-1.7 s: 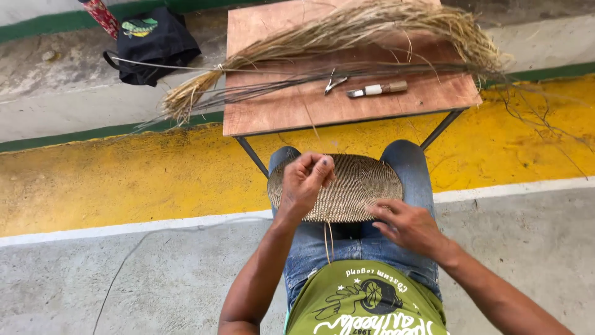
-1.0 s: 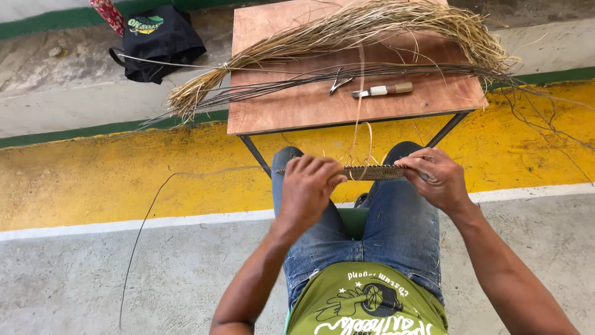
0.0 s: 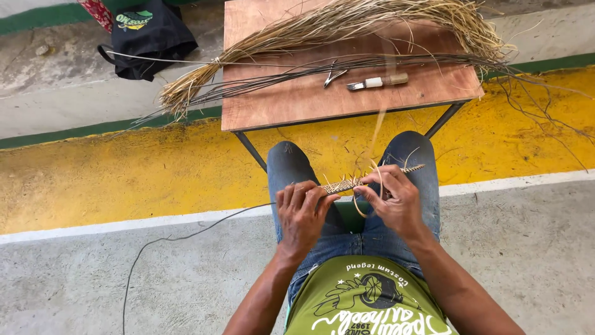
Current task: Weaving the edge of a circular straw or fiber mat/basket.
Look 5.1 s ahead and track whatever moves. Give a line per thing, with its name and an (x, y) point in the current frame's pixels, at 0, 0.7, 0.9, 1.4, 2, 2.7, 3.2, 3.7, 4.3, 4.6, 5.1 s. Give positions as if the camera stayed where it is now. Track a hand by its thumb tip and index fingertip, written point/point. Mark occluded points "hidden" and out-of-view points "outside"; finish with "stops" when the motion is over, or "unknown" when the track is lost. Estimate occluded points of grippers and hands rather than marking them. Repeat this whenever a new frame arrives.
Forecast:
oval woven straw mat: (350, 184) (347, 180) (346, 175) (346, 171) (347, 168) (347, 170) (345, 171) (344, 170) stops
thin straw weaving strand: (376, 140) (358, 138) (356, 133) (353, 167) (349, 157) (335, 216) (421, 102) (373, 104) (338, 83) (334, 90) (334, 92)
left hand: (337, 199)/(323, 194) (345, 182)/(329, 180) (340, 170)/(336, 164) (341, 160)/(336, 159) (340, 161)/(336, 160) (340, 158)/(336, 157) (342, 159)/(338, 156) (340, 158)/(336, 155) (331, 149)/(341, 139) (331, 141)/(341, 133) (332, 142)/(341, 132)
right hand: (357, 191)/(365, 180) (363, 177)/(364, 170) (359, 169)/(360, 160) (354, 206)/(353, 206) (346, 202)/(339, 198) (326, 287)/(323, 280) (354, 181)/(353, 170) (363, 171)/(352, 163) (336, 130)/(338, 127) (343, 144)/(346, 133) (345, 154)/(348, 148)

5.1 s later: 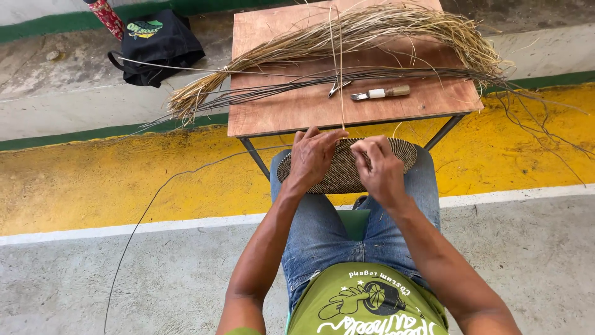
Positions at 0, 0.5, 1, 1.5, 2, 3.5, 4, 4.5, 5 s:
thin straw weaving strand: (341, 93) (350, 96) (348, 117) (337, 149) (355, 146) (349, 134) (343, 115) (343, 129) (338, 138)
left hand: (337, 143)/(346, 133) (337, 142)/(346, 131) (335, 139)/(344, 130) (337, 160)/(345, 144) (339, 155)/(343, 142) (336, 150)/(343, 142) stops
right hand: (350, 154)/(354, 148) (346, 160)/(351, 153) (338, 183)/(332, 184) (344, 140)/(341, 129) (347, 134)/(350, 130) (352, 148)/(357, 136) (344, 132)/(345, 128) (345, 154)/(347, 145) (338, 183)/(331, 173)

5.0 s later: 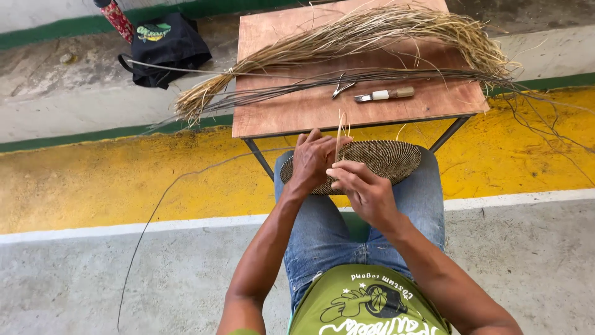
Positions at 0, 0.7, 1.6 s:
thin straw weaving strand: (339, 140) (324, 128) (326, 128)
right hand: (339, 184)/(332, 174) (335, 174)/(332, 168) (343, 170)/(341, 166)

